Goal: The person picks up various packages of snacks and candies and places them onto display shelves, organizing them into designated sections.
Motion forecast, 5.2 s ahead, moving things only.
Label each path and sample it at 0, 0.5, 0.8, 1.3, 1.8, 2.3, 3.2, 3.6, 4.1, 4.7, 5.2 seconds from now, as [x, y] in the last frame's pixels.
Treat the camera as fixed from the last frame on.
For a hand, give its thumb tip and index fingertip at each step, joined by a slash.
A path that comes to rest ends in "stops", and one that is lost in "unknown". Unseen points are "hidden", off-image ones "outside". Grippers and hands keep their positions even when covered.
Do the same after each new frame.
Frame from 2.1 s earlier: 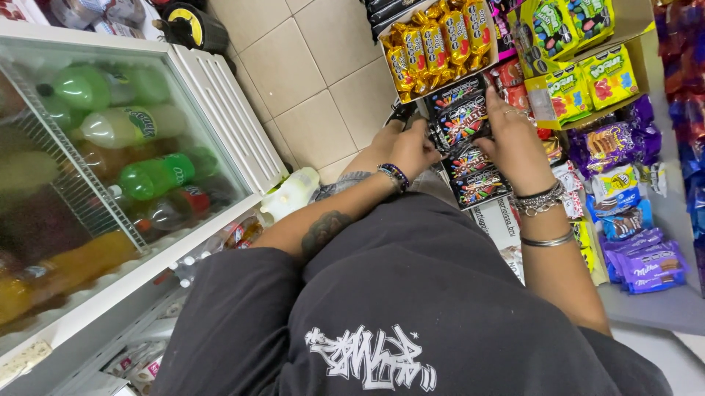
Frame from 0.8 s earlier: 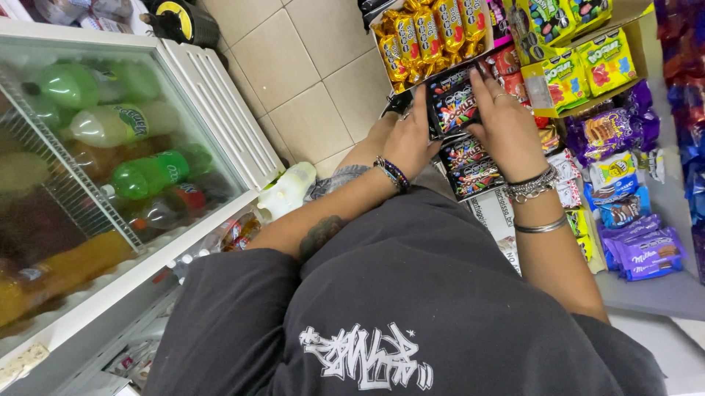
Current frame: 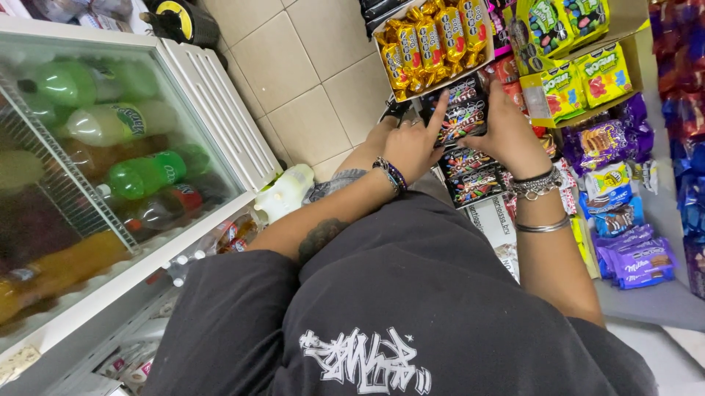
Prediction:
stack of black Rocklets packets: [473, 176] [473, 176] [473, 176] [473, 176] [472, 172] [477, 170] [473, 133] [469, 125] [478, 111] [479, 104] [474, 100]
left hand: [443, 150]/[446, 95] [447, 147]/[443, 94] [453, 138]/[455, 98] [451, 137]/[452, 106] [453, 179]/[443, 168] [459, 180]/[449, 184] [442, 127]/[441, 133] [437, 116]/[429, 131] [463, 132]/[488, 79] [460, 140]/[474, 71] [461, 135]/[473, 66]
right hand: [458, 147]/[492, 79] [470, 141]/[489, 91] [468, 126]/[486, 88] [471, 127]/[494, 91] [473, 193]/[495, 149] [483, 183]/[503, 152] [488, 116]/[500, 95] [477, 116]/[496, 92] [486, 106]/[498, 82] [470, 152]/[503, 85] [473, 142]/[501, 83]

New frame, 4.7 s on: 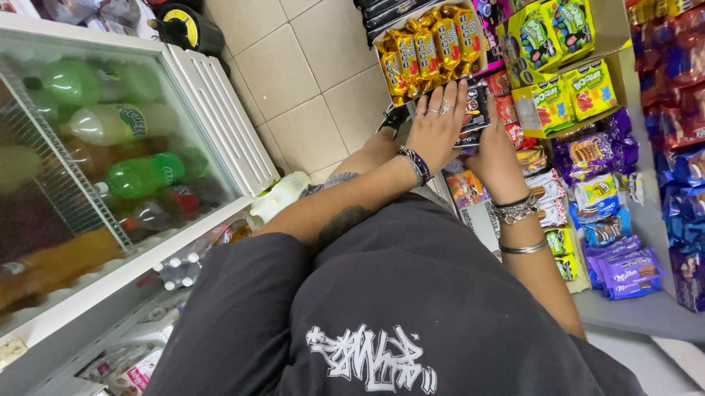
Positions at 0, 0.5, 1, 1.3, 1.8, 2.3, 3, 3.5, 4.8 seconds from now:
stack of black Rocklets packets: [469, 113] [465, 110] [470, 109] [470, 111] [469, 113] [467, 112] [450, 122] [449, 125] [455, 126]
left hand: [452, 149]/[465, 83] [453, 144]/[464, 79] [465, 140]/[467, 80] [462, 138]/[465, 81] [463, 140]/[464, 81] [462, 143]/[451, 92] [437, 114]/[442, 118] [434, 110]/[442, 118] [345, 124]/[355, 127]
right hand: [462, 160]/[492, 97] [464, 150]/[490, 96] [459, 156]/[459, 160] [450, 150]/[444, 151] [454, 155]/[453, 154] [500, 158]/[502, 137] [467, 87]/[476, 95] [477, 87]/[481, 100] outside

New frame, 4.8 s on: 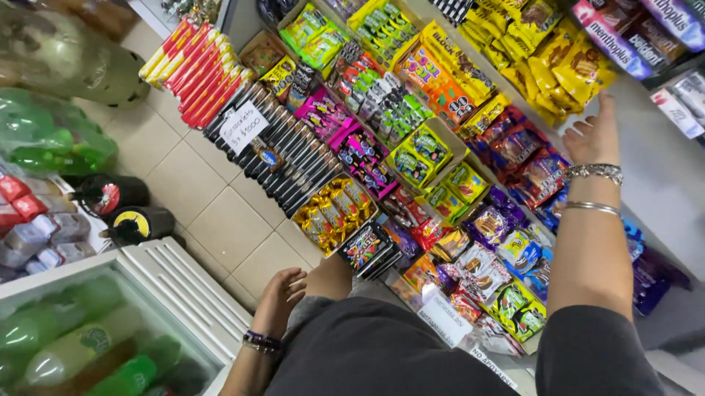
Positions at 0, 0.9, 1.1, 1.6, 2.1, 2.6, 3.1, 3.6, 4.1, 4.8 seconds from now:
bunch of yellow alfajor packets: [575, 75] [564, 79] [568, 81] [586, 104] [512, 235] [455, 302] [435, 285] [421, 278] [412, 280] [404, 283]
left hand: [288, 273]/[298, 271] [289, 271]/[301, 270] [289, 272]/[301, 271] [284, 276]/[296, 275] [368, 250]/[367, 241] [456, 285]/[437, 266] [343, 250]/[363, 249] [293, 258]/[304, 255] [324, 270]/[328, 257] [384, 309]/[400, 301]
right hand: [601, 88]/[586, 114] [584, 55]/[576, 71] [589, 64]/[575, 77] [599, 104]/[591, 93] [533, 241]/[520, 221] [451, 308]/[452, 288] [437, 290]/[446, 278] [419, 280]/[429, 274] [409, 290]/[424, 282] [574, 153]/[590, 137]

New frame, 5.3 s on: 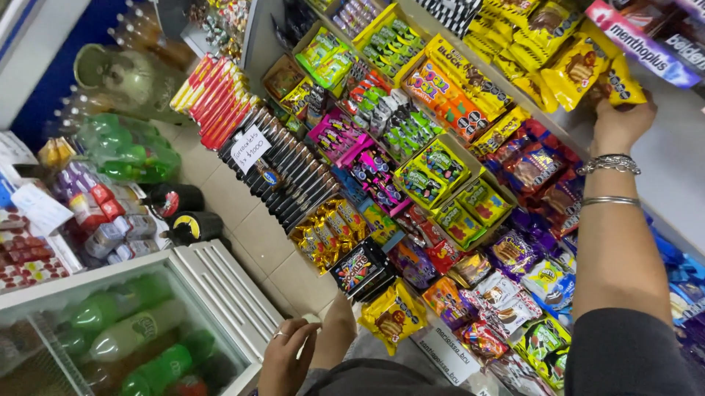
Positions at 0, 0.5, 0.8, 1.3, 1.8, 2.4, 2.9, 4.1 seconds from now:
yellow alfajor packet: [621, 84] [547, 259] [436, 356] [423, 340] stops
bunch of yellow alfajor packets: hidden hidden hidden hidden [588, 120] [587, 106] [563, 75] [526, 295]
left hand: [313, 333]/[319, 325] [325, 320]/[327, 315] [324, 321]/[333, 313] [315, 346]/[326, 337] [293, 313]/[301, 302] [306, 335]/[312, 331] [312, 342]/[318, 339] [323, 324]/[324, 311]
right hand: [600, 90]/[631, 81] [584, 262]/[583, 248] [446, 352]/[459, 351] [444, 344]/[450, 340] [606, 184]/[605, 181] [611, 98]/[616, 111] [571, 62]/[581, 82] [534, 329]/[533, 313]

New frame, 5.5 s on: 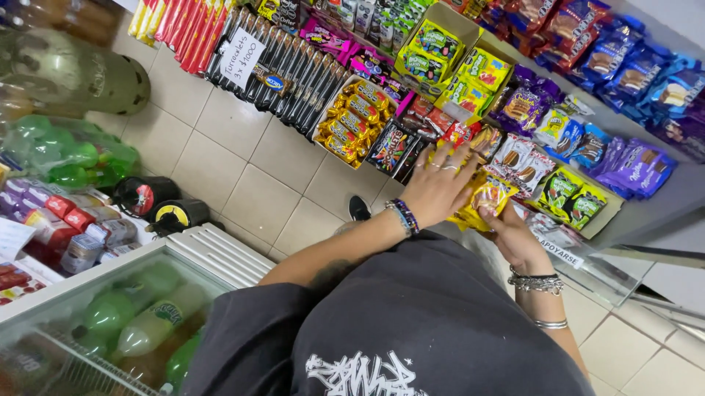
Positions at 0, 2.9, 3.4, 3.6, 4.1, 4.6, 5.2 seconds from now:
bunch of yellow alfajor packets: [452, 165] [440, 171] [440, 171] [443, 167] [449, 178] [443, 180] [433, 170]
bunch of yellow alfajor packets: [485, 200] [467, 204] [467, 204] [467, 204] [467, 194] [463, 188] [451, 182]
yellow alfajor packet: hidden outside [508, 201] [498, 206] [505, 210] [497, 191] [466, 180]
right hand: [479, 202]/[499, 186] outside [515, 216]/[543, 176] [505, 222]/[528, 193] [511, 231]/[538, 214] [506, 204]/[531, 188] [472, 170]/[470, 150]

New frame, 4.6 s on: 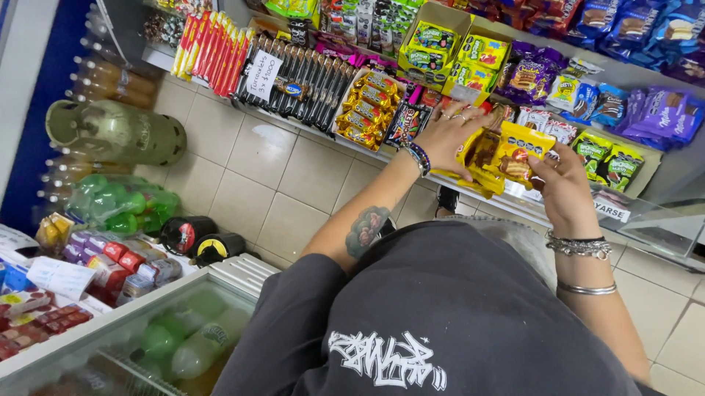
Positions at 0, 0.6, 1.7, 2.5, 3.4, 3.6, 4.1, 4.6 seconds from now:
bunch of yellow alfajor packets: [463, 154] [451, 144] stops
bunch of yellow alfajor packets: [485, 161] [471, 156] [467, 163] hidden hidden hidden hidden hidden
yellow alfajor packet: [520, 155] [485, 147] [481, 164] stops
bunch of yellow Block packets: hidden hidden hidden outside outside outside outside [495, 141]
left hand: [471, 184]/[490, 116] [450, 172]/[456, 115] [355, 122]/[352, 99] [312, 73]/[340, 87] [267, 128]/[278, 138] [271, 133]/[281, 143] [276, 124]/[286, 132] [390, 58]/[422, 54]
right hand: [531, 160]/[554, 143] [489, 132]/[484, 117] [586, 168]/[584, 163] outside outside outside outside [578, 122]/[519, 94]

